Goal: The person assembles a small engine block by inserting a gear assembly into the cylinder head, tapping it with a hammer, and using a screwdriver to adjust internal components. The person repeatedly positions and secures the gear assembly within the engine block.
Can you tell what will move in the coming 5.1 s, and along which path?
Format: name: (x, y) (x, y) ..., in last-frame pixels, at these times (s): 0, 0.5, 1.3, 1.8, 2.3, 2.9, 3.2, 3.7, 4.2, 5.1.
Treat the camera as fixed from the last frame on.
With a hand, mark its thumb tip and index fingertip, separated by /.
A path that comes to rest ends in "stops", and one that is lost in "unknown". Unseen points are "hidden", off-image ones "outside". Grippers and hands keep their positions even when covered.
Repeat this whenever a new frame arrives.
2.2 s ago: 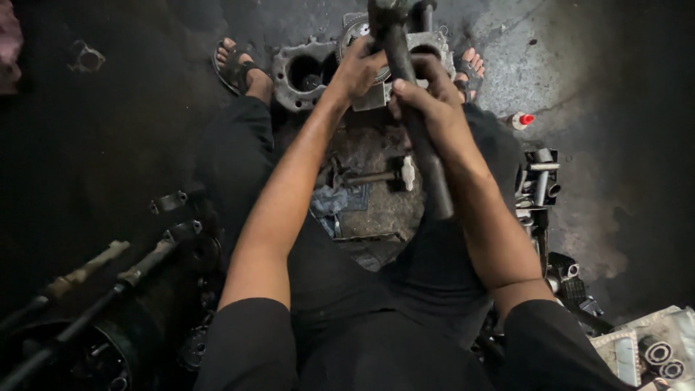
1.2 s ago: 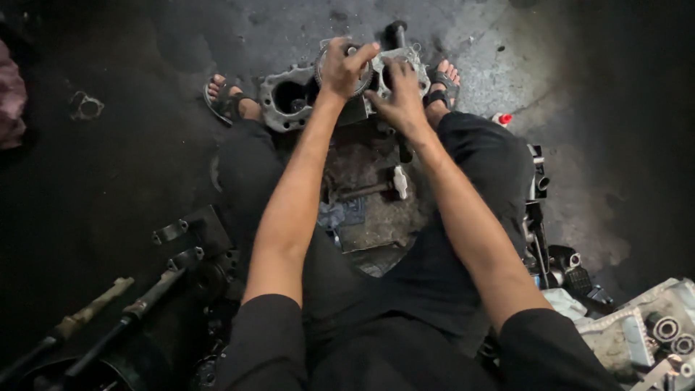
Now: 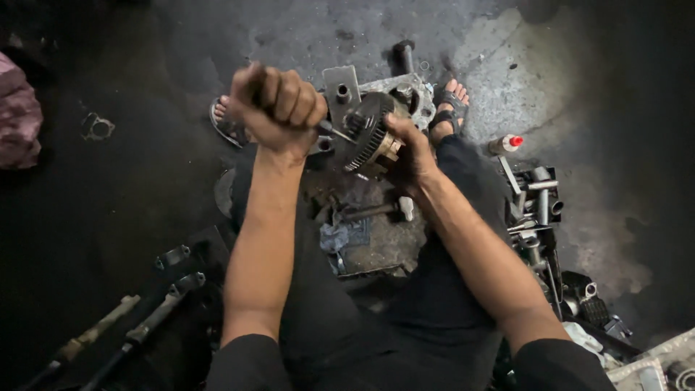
round clutch gear assembly: (375, 137) (380, 118) (390, 124) (383, 138) (385, 149) (387, 150) (391, 133) (391, 149) (399, 146) (360, 114)
blue-handled screwdriver: (302, 115) (295, 112) (318, 109) (309, 121) (317, 123) (324, 123) (321, 126) (317, 129) (315, 111) (362, 32)
left hand: (252, 69)/(265, 105) (248, 57)/(257, 100) (281, 64)/(286, 89) (272, 75)/(276, 115) (284, 78)/(290, 109) (289, 76)/(290, 115) (287, 79)/(290, 114) (283, 84)/(287, 117) (291, 84)/(300, 100) (333, 146)/(331, 61)
right hand: (394, 119)/(367, 122) (375, 139)/(395, 74) (351, 164)/(381, 110) (353, 189)/(380, 142) (359, 187)/(361, 177) (397, 139)/(396, 118) (378, 156)/(406, 99) (361, 195)/(386, 157) (365, 181)/(423, 134) (442, 94)/(437, 48)

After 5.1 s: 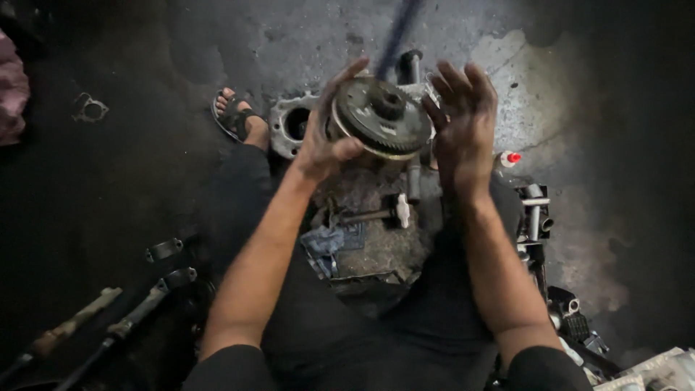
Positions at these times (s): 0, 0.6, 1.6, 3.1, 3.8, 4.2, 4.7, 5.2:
round clutch gear assembly: (380, 119) (405, 197) (391, 219) (397, 272) (407, 299) (415, 350) (408, 304) (387, 289)
blue-handled screwdriver: (397, 38) (460, 165) (446, 186) (492, 276) (505, 297) (505, 346) (490, 299) (480, 292)
left hand: (358, 149)/(360, 63) (386, 196)/(390, 160) (380, 233)/(401, 224) (408, 308)/(394, 238) (408, 313)/(408, 260) (395, 298)/(423, 323) (391, 295)/(403, 276) (412, 330)/(384, 259)
right hand: (474, 106)/(469, 61) (511, 145)/(476, 161) (509, 155)/(478, 188) (570, 256)/(534, 291) (608, 284)/(561, 323) (576, 374)/(544, 360) (574, 286)/(539, 318) (563, 295)/(499, 305)

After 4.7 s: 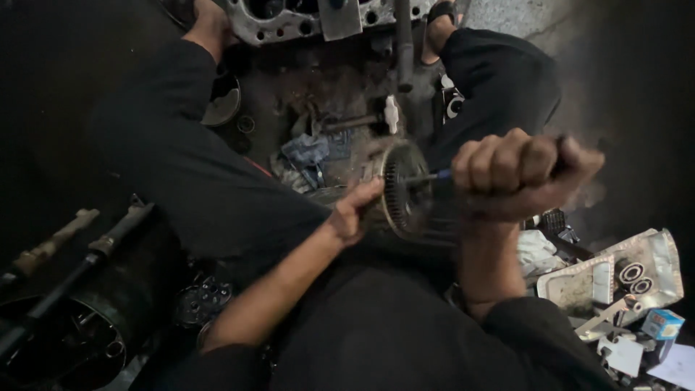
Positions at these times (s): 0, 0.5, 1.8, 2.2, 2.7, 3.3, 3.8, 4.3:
round clutch gear assembly: (395, 189) (374, 171) (384, 173) (403, 196) (382, 180) (384, 181) (341, 184) (284, 40)
blue-handled screwdriver: (483, 171) (473, 165) (485, 149) (499, 177) (505, 158) (498, 144) (660, 160) outside
left hand: (378, 178)/(390, 164) (400, 210)/(370, 139) (428, 202)/(370, 143) (404, 219)/(400, 156) (427, 221)/(360, 164) (424, 197)/(368, 146) (333, 174)/(346, 168) (200, 16)/outside
right hand: (578, 144)/(534, 184) (563, 157)/(493, 174) (564, 116)/(522, 156) (605, 163)/(528, 191) (629, 117)/(553, 169) (582, 94)/(548, 151) outside outside

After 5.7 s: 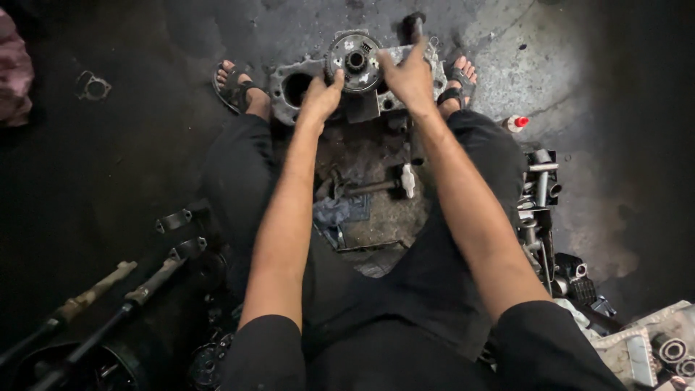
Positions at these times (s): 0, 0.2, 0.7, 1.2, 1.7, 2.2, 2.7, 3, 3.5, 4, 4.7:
large dark-handled hammer: (415, 122) (415, 122) (415, 122) (415, 106) (407, 126) (308, 121) (302, 119) (311, 114) (300, 112) (297, 118) (305, 122)
blue-handled screwdriver: (417, 39) (416, 47) (323, 145) (276, 143) (276, 145) (277, 143) (276, 143) (272, 142) stops
left hand: (344, 65)/(330, 68) (348, 71)/(332, 75) (317, 151)/(323, 140) (275, 161)/(273, 160) (275, 161)/(272, 154) (275, 158)/(272, 151) (272, 153)/(269, 149) (268, 152)/(266, 148) (271, 156)/(262, 149) (277, 158)/(264, 151) (270, 154)/(264, 149)
right hand: (377, 48)/(426, 29) (408, 55)/(418, 30) (350, 144)/(331, 137) (397, 85)/(419, 75) (389, 129)/(402, 103) (299, 126)/(294, 90) (291, 123)/(288, 90) (299, 117)/(297, 86) (285, 115)/(287, 81) (282, 122)/(281, 84) (300, 133)/(298, 94)

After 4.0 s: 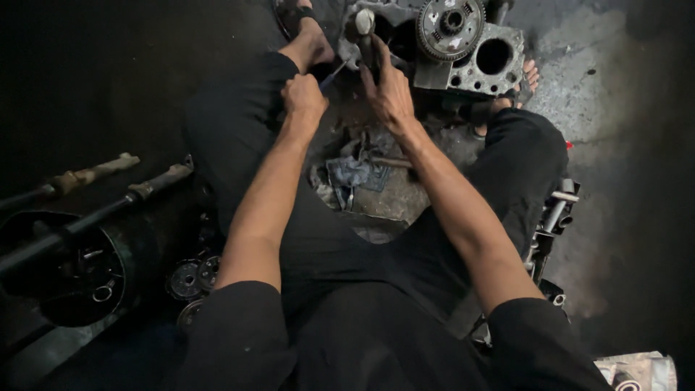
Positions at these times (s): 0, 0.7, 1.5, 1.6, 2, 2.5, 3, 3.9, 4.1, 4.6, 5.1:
large dark-handled hammer: (374, 63) (371, 71) (367, 73) (371, 65) (452, 77) (500, 98) (480, 103) stops
blue-handled screwdriver: (324, 85) (322, 83) (324, 82) (327, 80) (324, 63) outside outside outside (412, 10) (413, 12) (414, 19)
left hand: (325, 99)/(314, 88) (319, 93)/(315, 85) (319, 87)/(317, 86) (319, 89)/(317, 87) (319, 75)/(307, 70) outside outside outside (438, 6)/outside (435, 11)/outside (429, 11)/(407, 1)
right hand: (355, 61)/(372, 19) (363, 81)/(376, 38) (361, 86)/(368, 45) (360, 72)/(377, 41) (432, 73)/(475, 41) (505, 68)/(521, 61) (483, 46)/(492, 28) (484, 4)/outside (475, 20)/(483, 4) (473, 31)/(483, 16) (478, 30)/(487, 21)

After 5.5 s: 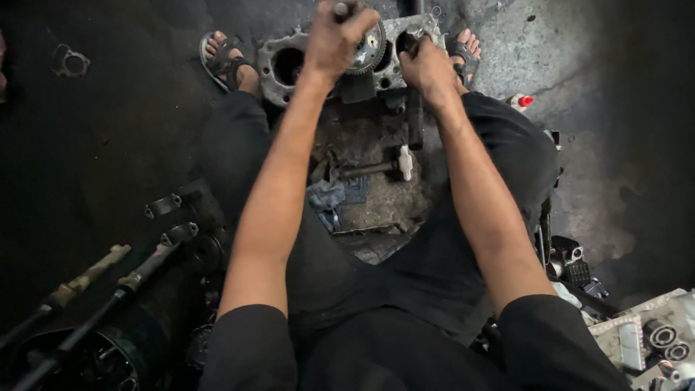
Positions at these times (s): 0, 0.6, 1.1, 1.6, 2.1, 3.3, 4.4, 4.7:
large dark-handled hammer: (414, 93) (414, 93) (414, 90) (412, 88) (549, 67) (397, 95) (425, 73) (428, 83)
blue-handled screwdriver: (342, 16) (362, 19) (361, 19) (367, 23) (371, 23) hidden (358, 28) (352, 30)
left hand: (375, 13)/(360, 20) (387, 19)/(377, 14) (385, 18)/(373, 35) (393, 24)/(384, 32) (395, 31)/(376, 35) (402, 43)/(396, 35) (383, 29)/(373, 25) (382, 28)/(375, 16)
right hand: (401, 52)/(418, 47) (397, 69)/(435, 50) (397, 70)/(429, 53) (391, 59)/(421, 44) (525, 48)/(542, 19) (372, 92)/(375, 78) (415, 61)/(411, 47) (408, 78)/(417, 62)

